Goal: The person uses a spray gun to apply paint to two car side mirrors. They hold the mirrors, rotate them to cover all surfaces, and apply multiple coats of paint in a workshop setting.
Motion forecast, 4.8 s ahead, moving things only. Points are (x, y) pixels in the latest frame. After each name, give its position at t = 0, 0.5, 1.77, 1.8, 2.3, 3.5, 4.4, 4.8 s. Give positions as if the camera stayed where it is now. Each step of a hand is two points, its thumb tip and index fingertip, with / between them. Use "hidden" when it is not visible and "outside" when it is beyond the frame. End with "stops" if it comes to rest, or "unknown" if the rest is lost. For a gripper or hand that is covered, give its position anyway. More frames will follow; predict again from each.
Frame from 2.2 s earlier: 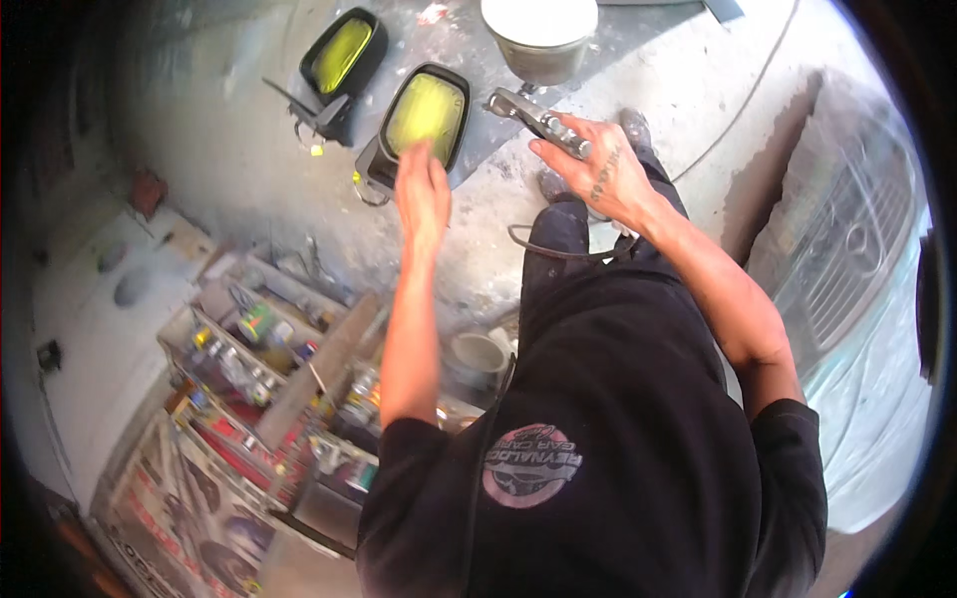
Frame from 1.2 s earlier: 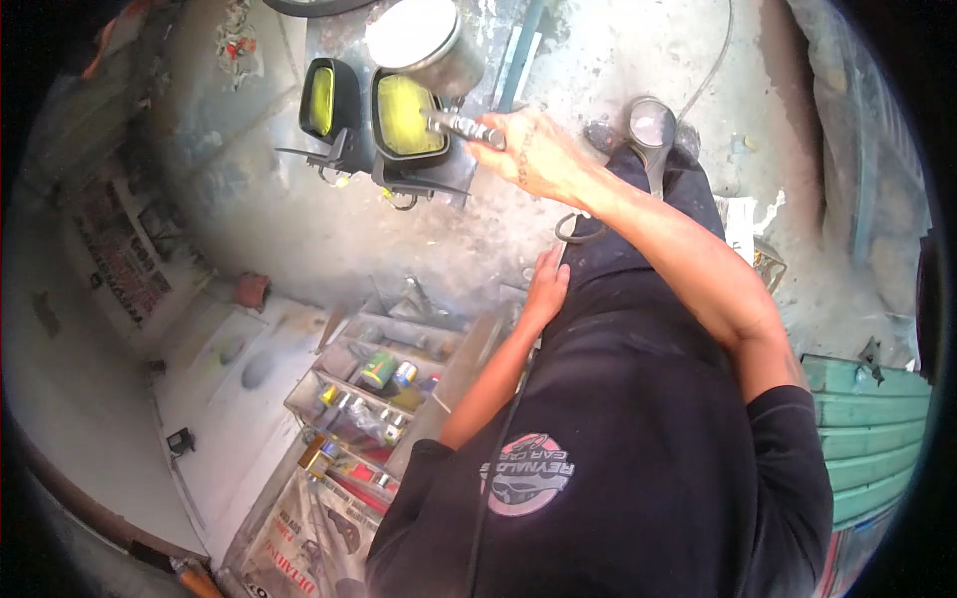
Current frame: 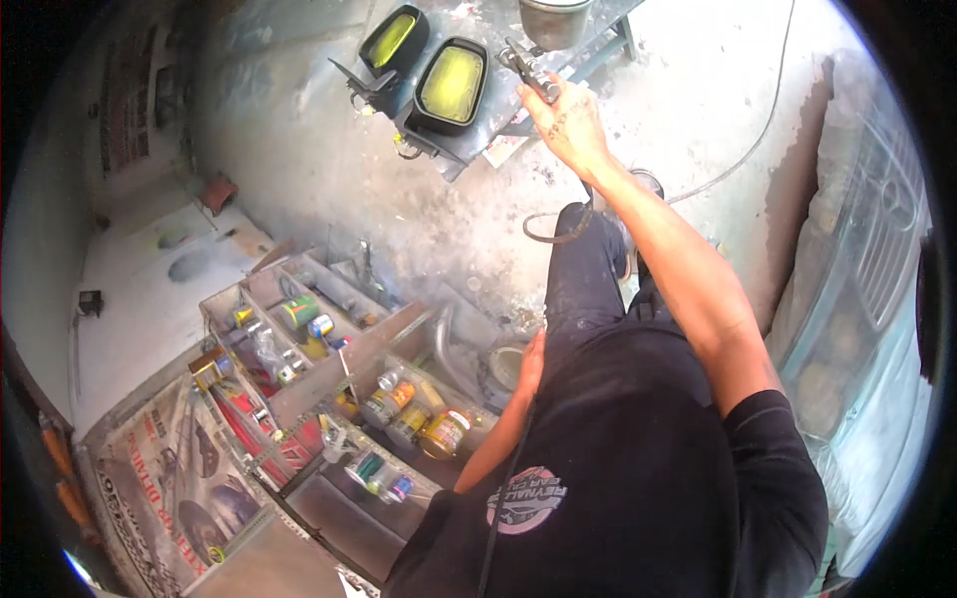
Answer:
metal spray gun with paint cup: (538, 57) (497, 90) (464, 110) (467, 104) (496, 80) (477, 110) (483, 126) (512, 155)
left hand: (541, 328)/(546, 329) (536, 333)/(543, 331) (439, 304)/(460, 316) (441, 303)/(461, 315) (458, 293)/(477, 303) (397, 242)/(415, 258) (434, 124)/(443, 111) (464, 89)/(477, 73)
right hand: (518, 93)/(538, 82) (500, 131)/(515, 124) (457, 155)/(484, 143) (459, 151)/(486, 138) (482, 126)/(511, 116) (446, 151)/(482, 149) (449, 160)/(474, 155) (473, 184)/(501, 171)

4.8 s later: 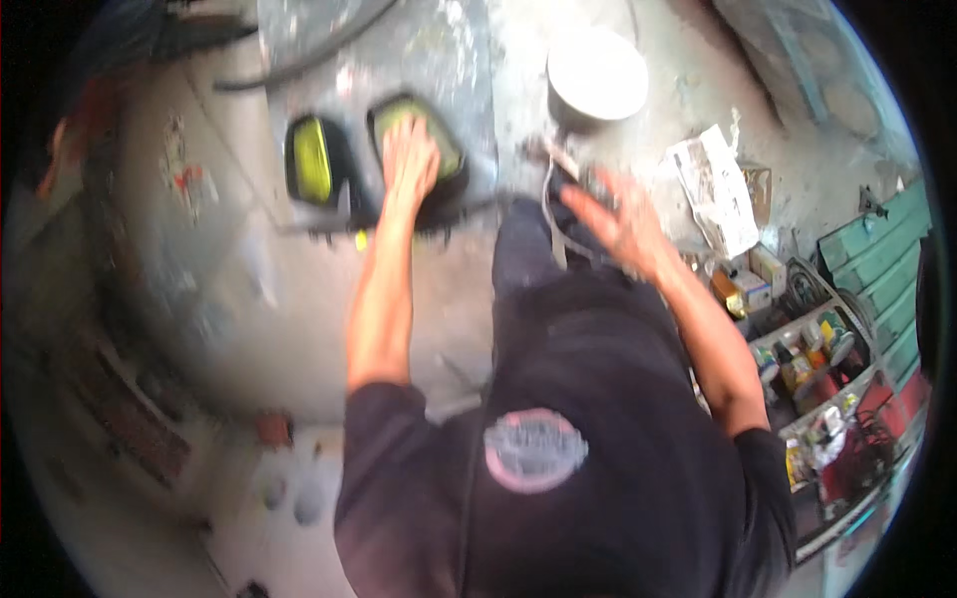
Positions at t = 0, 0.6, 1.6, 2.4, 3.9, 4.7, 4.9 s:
metal spray gun with paint cup: (576, 138) (533, 150) (458, 176) (493, 173) (392, 229) (361, 218) (331, 208)
left hand: (423, 140)/(419, 116) (421, 233)/(388, 223) (440, 244)/(416, 229) (451, 305)/(435, 289) (295, 143)/(297, 124) (320, 162)/(319, 144) (291, 216)/(288, 201)
right hand: (571, 197)/(577, 163) (538, 203)/(545, 179) (453, 230)/(473, 203) (473, 226)/(493, 204) (380, 281)/(394, 261) (351, 270)/(369, 243) (322, 256)/(342, 232)

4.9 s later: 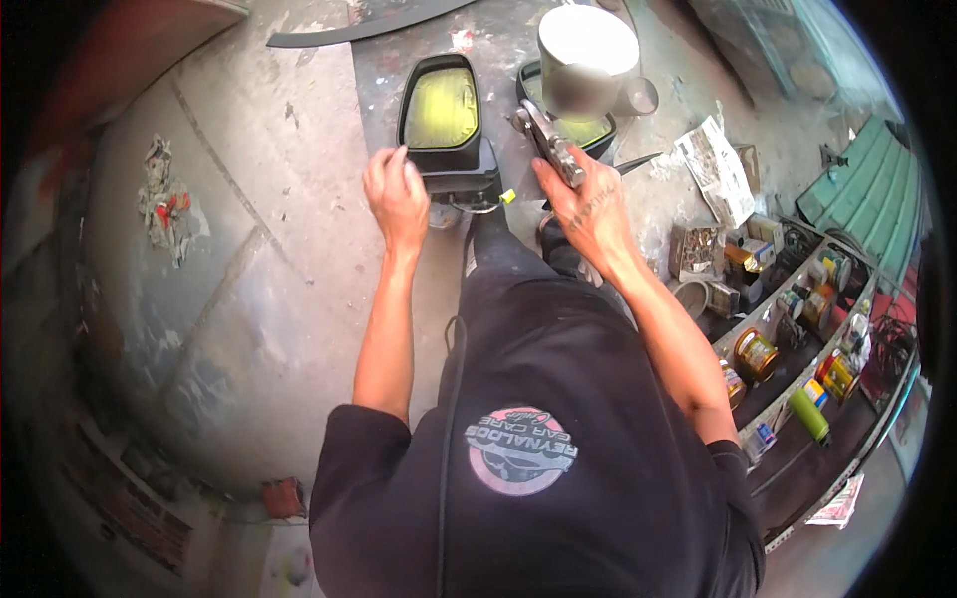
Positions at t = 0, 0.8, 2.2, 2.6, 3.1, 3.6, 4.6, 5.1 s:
metal spray gun with paint cup: (559, 117) (552, 113) (532, 108) (487, 115) (527, 108) (623, 149) (682, 139) (663, 126)
left hand: (411, 169)/(408, 151) (462, 289)/(467, 288) (453, 278)/(455, 273) (449, 278)/(454, 274) (449, 272)/(453, 269) (442, 267)/(444, 264) (483, 283)/(492, 289) (500, 302)/(504, 300)
right hand: (543, 170)/(553, 152) (530, 161)/(546, 145) (510, 152)/(526, 146) (480, 169)/(493, 154) (505, 153)/(519, 149) (600, 189)/(607, 182) (660, 164)/(657, 176) (661, 162)/(655, 166)

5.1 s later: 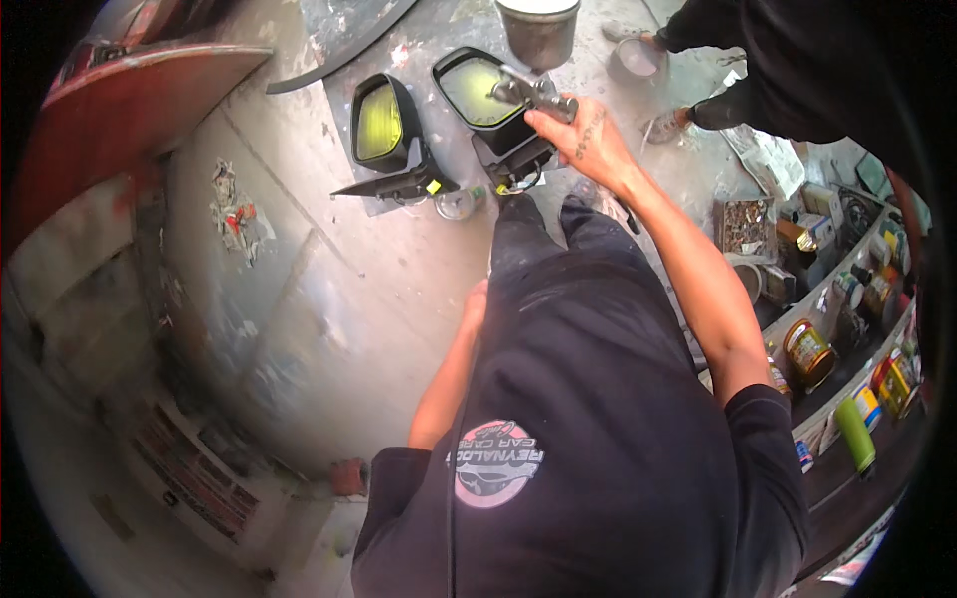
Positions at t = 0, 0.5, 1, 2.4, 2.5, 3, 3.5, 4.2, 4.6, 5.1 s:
metal spray gun with paint cup: (532, 75) (549, 93) (627, 133) (707, 176) (707, 180) (680, 166) (669, 167) (675, 132) (542, 94) (488, 118)
black side mirror with yellow masking tape: (487, 108) (487, 108) (487, 108) (498, 108) (498, 106) (484, 108) (481, 100) (513, 145) (525, 209) (468, 257)
left hand: (493, 284)/(501, 282) (494, 283)/(508, 285) (506, 254)/(502, 252) (546, 165)/(521, 154) (543, 165)/(521, 155) (531, 175)/(512, 160) (518, 167)/(503, 148) (474, 196)/(445, 178) (496, 322)/(434, 300) (453, 358)/(399, 341)
right hand: (531, 114)/(549, 120) (553, 134)/(571, 139) (613, 175)/(624, 184) (702, 223)/(704, 225) (707, 224)/(712, 229) (693, 208)/(702, 213) (678, 206)/(690, 209) (662, 169)/(658, 169) (553, 132)/(554, 116) (513, 140)/(513, 128)

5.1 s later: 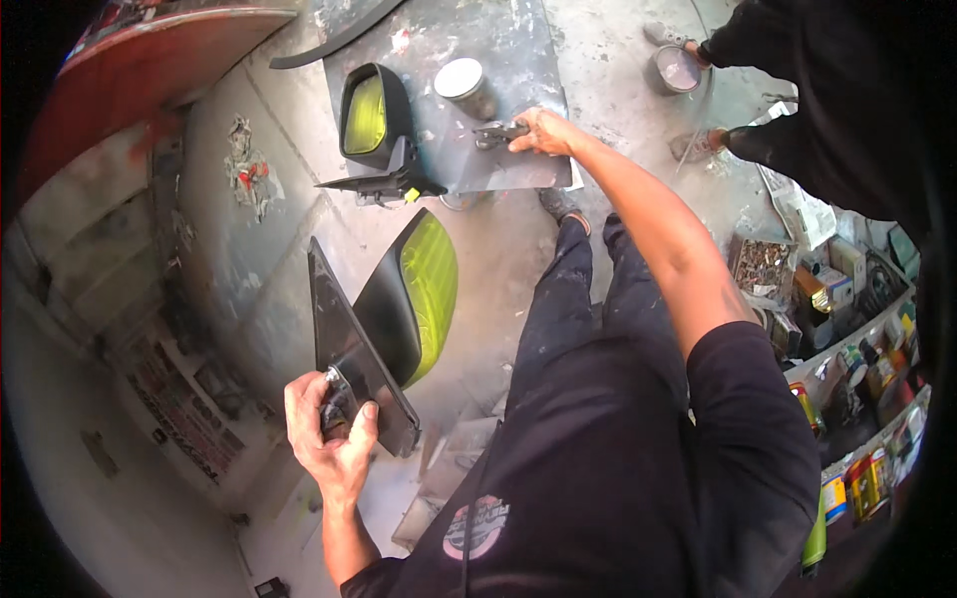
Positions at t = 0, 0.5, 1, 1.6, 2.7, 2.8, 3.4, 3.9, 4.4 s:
black side mirror with yellow masking tape: (395, 311) (356, 291) (284, 352) (411, 228) (156, 331) (156, 329) (176, 347) (167, 351) (177, 375)
left hand: (374, 402)/(327, 377) (335, 391)/(287, 362) (204, 439)/(193, 403) (345, 294)/(344, 263) (287, 338)/(229, 320) (312, 332)/(253, 320) (303, 373)/(290, 316) (305, 395)/(284, 371) (313, 405)/(306, 380)
right hand: (511, 146)/(516, 131) (518, 135)/(514, 105) (285, 147)/(333, 221) (457, 61)/(444, 70) (31, 272)/(85, 336) (34, 282)/(90, 347) (59, 309)/(111, 330) unknown

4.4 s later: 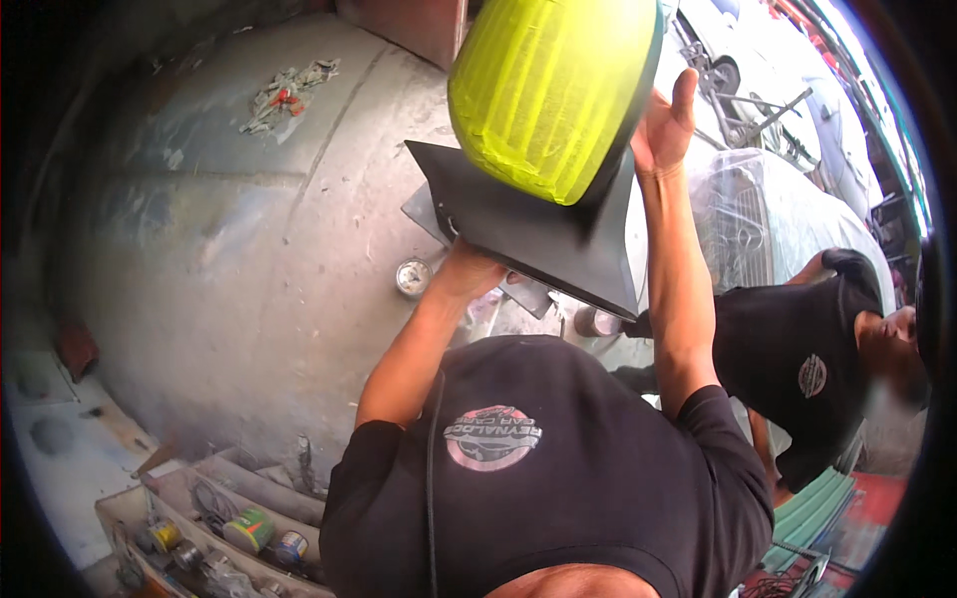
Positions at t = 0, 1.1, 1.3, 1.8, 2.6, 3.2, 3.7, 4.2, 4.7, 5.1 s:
metal spray gun with paint cup: (544, 257) (544, 257) (544, 257) (530, 263) (623, 250) (702, 275) (687, 341) (644, 322) (677, 289) (703, 213)
black side mirror with yellow masking tape: (550, 127) (512, 102) (461, 97) (298, 83) (332, 84) (310, 150) (300, 139) (290, 128) (291, 140) (305, 141)
left hand: (519, 239)/(526, 226) (510, 214)/(501, 199) (475, 196)/(472, 182) (338, 213)/(337, 216) (386, 215)/(383, 212) (405, 263)/(384, 253) (387, 254)/(368, 245) (348, 236)/(339, 226) (346, 248)/(335, 236) (347, 262)/(351, 248)
right hand: (707, 78)/(612, 46) (685, 26)/outside (616, 92)/(574, 83) (528, 291)/(536, 274) (617, 288)/(609, 276) (680, 369)/(683, 350) (686, 426)/(694, 396) (653, 404)/(665, 382) (665, 385)/(674, 356) (683, 322)/(700, 281)

